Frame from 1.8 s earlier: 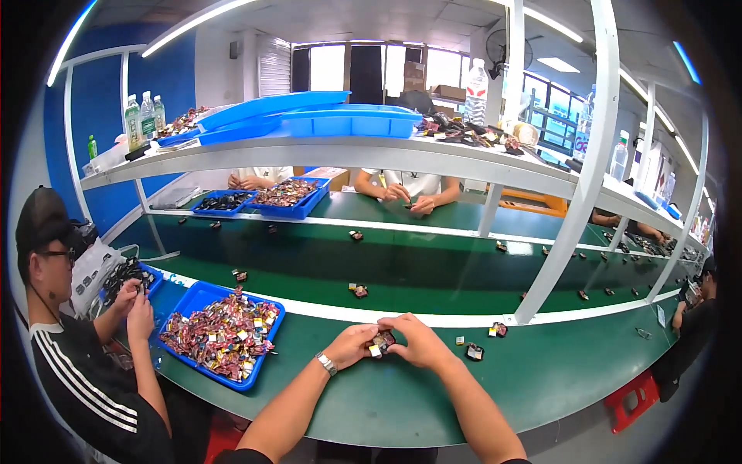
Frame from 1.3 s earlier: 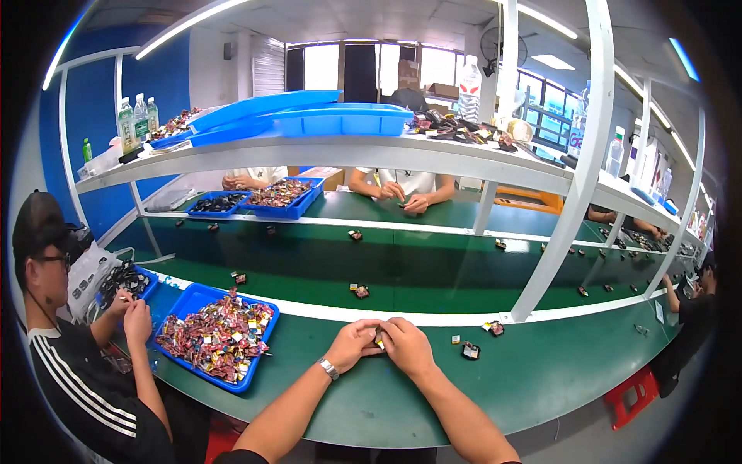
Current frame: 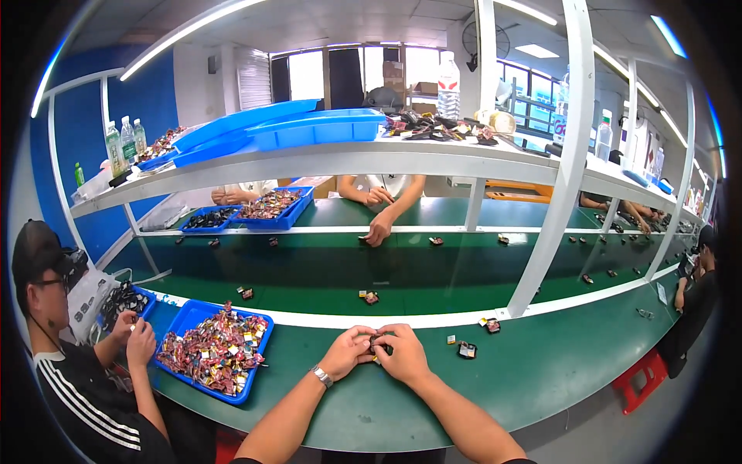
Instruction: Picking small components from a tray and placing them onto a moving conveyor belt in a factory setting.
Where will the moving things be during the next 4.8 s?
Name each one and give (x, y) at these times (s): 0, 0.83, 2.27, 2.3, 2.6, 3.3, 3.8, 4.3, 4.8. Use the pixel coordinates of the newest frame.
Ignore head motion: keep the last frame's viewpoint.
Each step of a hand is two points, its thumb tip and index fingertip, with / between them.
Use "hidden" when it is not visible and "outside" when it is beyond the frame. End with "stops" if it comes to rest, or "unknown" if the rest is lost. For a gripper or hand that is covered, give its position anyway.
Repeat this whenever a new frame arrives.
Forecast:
small black electronic module with battery: (377, 346) (376, 346) (380, 342) (380, 342) (381, 343) (373, 299) (390, 302) stops
small black electronic module with battery: (370, 297) (370, 297) (370, 297) (370, 297) (370, 297) (370, 297) (420, 296) (370, 350) (373, 346)
left hand: (370, 341)/(375, 333) (366, 340)/(370, 333) (364, 339)/(366, 330) (364, 339)/(366, 330) (366, 340)/(368, 331) (360, 331)/(359, 316) (362, 331)/(366, 324) (367, 337)/(379, 334) (367, 339)/(375, 331)
right hand: (379, 347)/(378, 343) (374, 348)/(371, 342) (374, 344)/(373, 338) (373, 344)/(373, 338) (374, 343)/(375, 337) (371, 304)/(378, 290) (419, 302)/(433, 288) (385, 351)/(379, 331) (380, 342)/(376, 335)

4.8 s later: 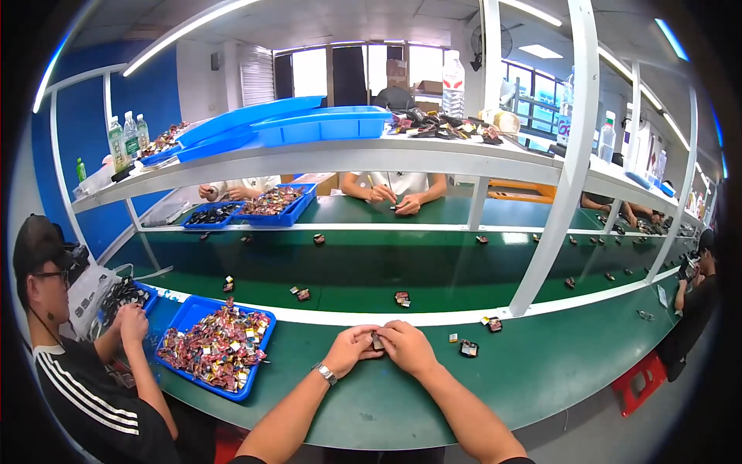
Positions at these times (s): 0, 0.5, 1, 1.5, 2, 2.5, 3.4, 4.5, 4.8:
small black electronic module with battery: (378, 342) (379, 338) (382, 341) (390, 342) (391, 340) (392, 333) (384, 336) (411, 294) (422, 296)
right hand: (383, 340)/(380, 332) (386, 346)/(382, 340) (383, 348)/(383, 344) (381, 347)/(380, 344) (379, 347)/(376, 341) (379, 346)/(374, 339) (381, 342)/(378, 337) (404, 299)/(413, 282) (465, 357)/(474, 334)

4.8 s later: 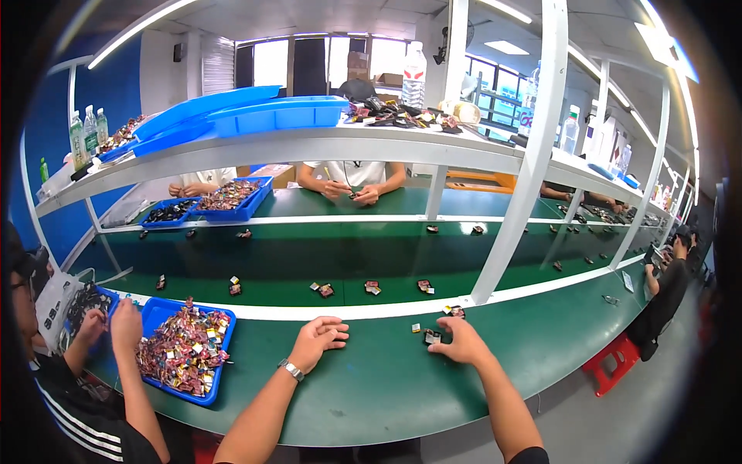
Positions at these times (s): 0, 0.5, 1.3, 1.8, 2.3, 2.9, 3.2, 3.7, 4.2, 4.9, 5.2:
small black electronic module with battery: (432, 338) (353, 331) (342, 345) (342, 340) (342, 340) (347, 343) (347, 340) stops
right hand: (430, 346)/(438, 323) (348, 340)/(354, 311) (353, 346)/(353, 340) (352, 349)/(345, 343) (351, 346)/(348, 339) (352, 348)/(350, 342) (347, 344)/(347, 339) (343, 343)/(342, 338) stops

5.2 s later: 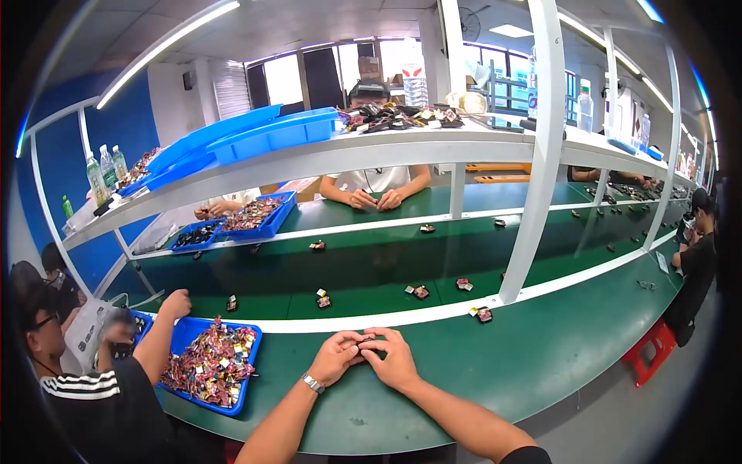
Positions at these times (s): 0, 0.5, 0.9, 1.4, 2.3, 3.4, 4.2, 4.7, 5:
small black electronic module with battery: (363, 346) (363, 344) (357, 346) (357, 347) (358, 345) (367, 332) (341, 338) (411, 292) (399, 303)
right hand: (365, 351)/(363, 342) (367, 351)/(363, 342) (367, 346)/(366, 338) (370, 348)/(366, 341) (368, 349)/(368, 342) (374, 325)/(378, 318) (363, 337)/(364, 330) (428, 288)/(440, 282) (479, 320)/(486, 303)

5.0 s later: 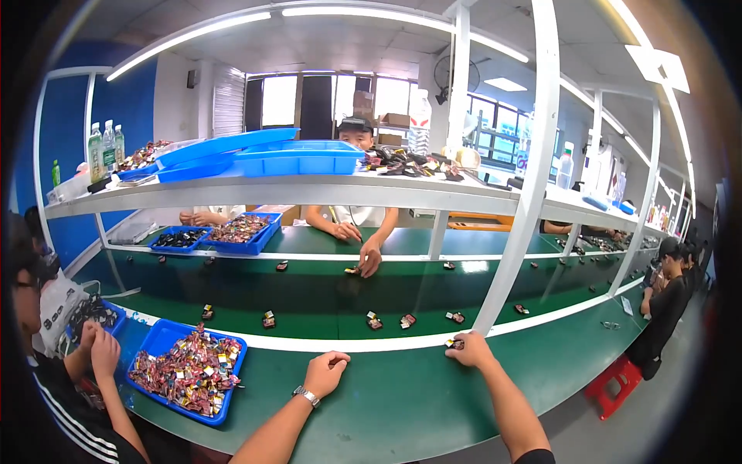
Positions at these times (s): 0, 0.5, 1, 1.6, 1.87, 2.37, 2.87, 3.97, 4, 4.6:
small black electronic module with battery: (457, 343) (409, 209) hidden hidden hidden hidden hidden hidden hidden hidden
small black electronic module with battery: (373, 321) (373, 321) (373, 321) (395, 320) (367, 348) (345, 362) stops
left hand: (343, 362)/(347, 358) (344, 361)/(347, 358) (344, 363)/(348, 360) (341, 363)/(345, 362) (328, 350)/(335, 350) (338, 357)/(346, 349) (340, 360)/(346, 351) stops
right hand: (452, 350)/(458, 336) (416, 217)/(420, 201) (439, 212)/(435, 203) (390, 326)/(405, 312) (364, 361)/(363, 330) (349, 363)/(350, 347) (352, 364)/(350, 357) (348, 368)/(347, 363) stops

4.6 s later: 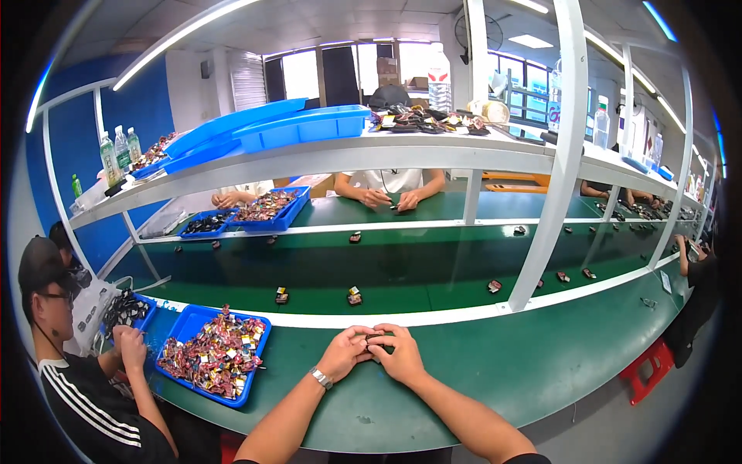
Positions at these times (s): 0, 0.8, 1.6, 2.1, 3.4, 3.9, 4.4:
small black electronic module with battery: (372, 343) (371, 339) (369, 342) (372, 335) (435, 293) stops
small black electronic module with battery: (354, 297) (354, 297) (354, 297) (354, 297) (360, 354) (356, 347) (353, 350)
right hand: (373, 347)/(370, 341) (373, 344)/(370, 335) (373, 342)/(373, 334) (378, 330)/(381, 321) (375, 345)/(378, 334) (378, 341)/(379, 334) (383, 348)/(379, 342)

